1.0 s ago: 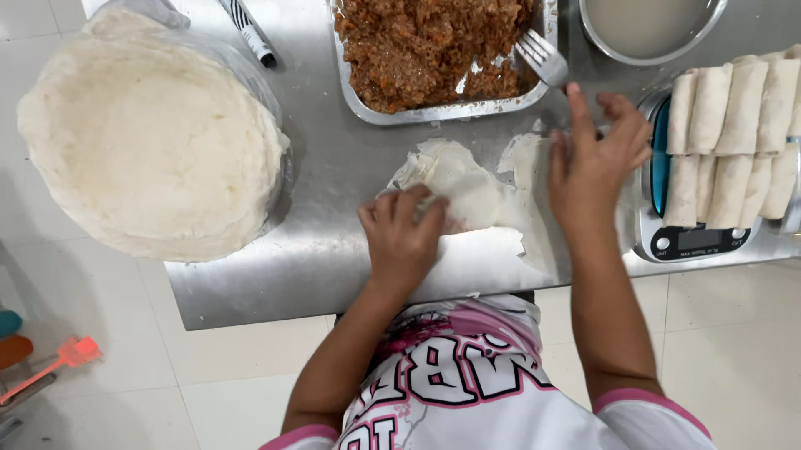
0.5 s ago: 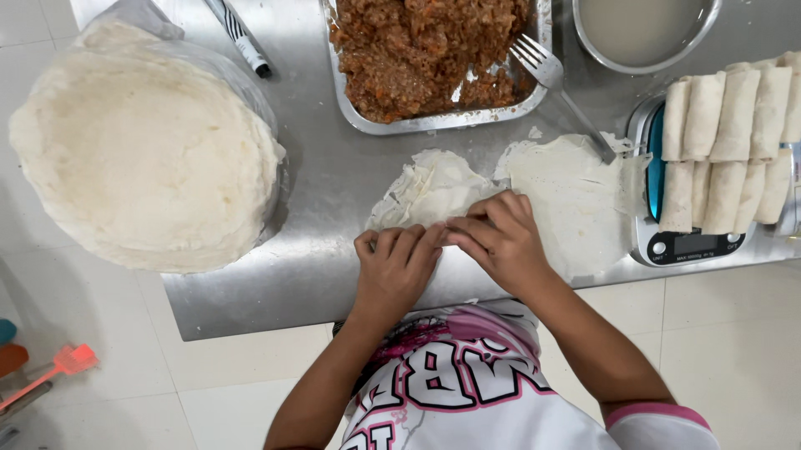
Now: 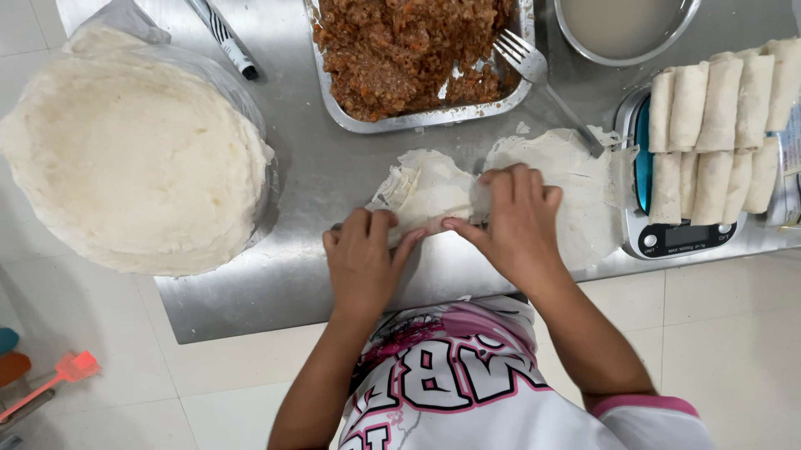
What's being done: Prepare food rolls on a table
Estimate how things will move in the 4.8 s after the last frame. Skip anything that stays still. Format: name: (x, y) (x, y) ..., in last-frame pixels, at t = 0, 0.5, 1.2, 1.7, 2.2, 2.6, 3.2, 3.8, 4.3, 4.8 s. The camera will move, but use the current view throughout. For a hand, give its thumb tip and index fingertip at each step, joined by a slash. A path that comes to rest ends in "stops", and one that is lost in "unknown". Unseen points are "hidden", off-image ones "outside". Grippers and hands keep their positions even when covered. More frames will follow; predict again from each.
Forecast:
left hand: (421, 234)/(391, 225) (396, 234)/(393, 253) (404, 245)/(403, 237) (425, 244)/(429, 230) (413, 249)/(414, 240) (421, 234)/(424, 231) (427, 230)/(424, 215) (406, 230)/(419, 206) (413, 233)/(415, 212) (413, 220)/(413, 217)
right hand: (452, 225)/(483, 186) (463, 225)/(465, 224) (421, 250)/(411, 250) (446, 246)/(435, 236) (437, 239)/(428, 234) (449, 228)/(437, 223) (436, 230)/(438, 211) (420, 232)/(414, 176) (434, 230)/(430, 166) (443, 220)/(443, 212)

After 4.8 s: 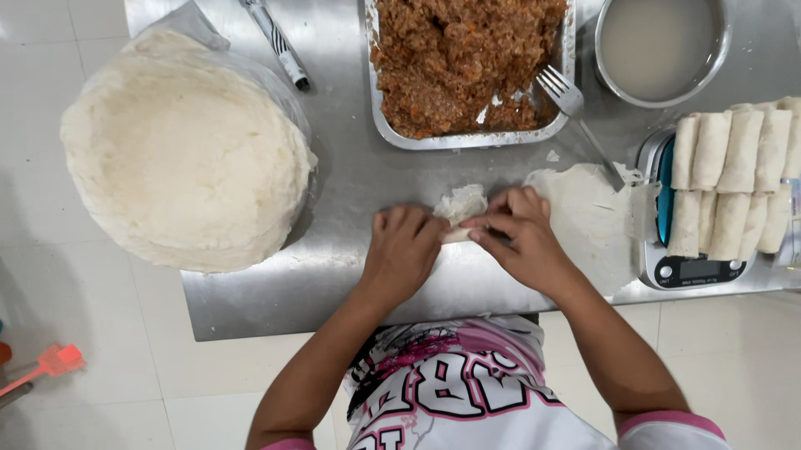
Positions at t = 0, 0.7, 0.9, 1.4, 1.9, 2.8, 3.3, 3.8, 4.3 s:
spring roll wrapper with meat filling: (461, 217) (461, 210) (464, 209) (452, 200) (462, 207) (543, 266) (710, 232) (719, 231) (719, 231)
thin torn spring roll wrapper: (588, 225) (588, 225) (588, 225) (588, 225) (588, 225) (588, 225) (588, 225) (564, 233) (478, 229)
metal fork: (579, 122) (579, 122) (579, 122) (579, 122) (579, 122) (579, 122) (579, 122) (579, 122) (575, 72)
left hand: (443, 232)/(442, 230) (442, 235)/(452, 213) (448, 228)/(452, 203) (428, 190)/(430, 195) (454, 215)/(451, 194) (545, 276)/(542, 250) (526, 258)/(529, 253) (550, 202)/(546, 186) (523, 276)/(510, 204)
right hand: (470, 235)/(470, 227) (472, 223)/(465, 218) (476, 218)/(469, 218) (475, 190)/(466, 187) (472, 214)/(464, 197) (550, 274)/(555, 258) (713, 243)/(727, 243) (605, 174)/(638, 144) (617, 119)/(594, 86)

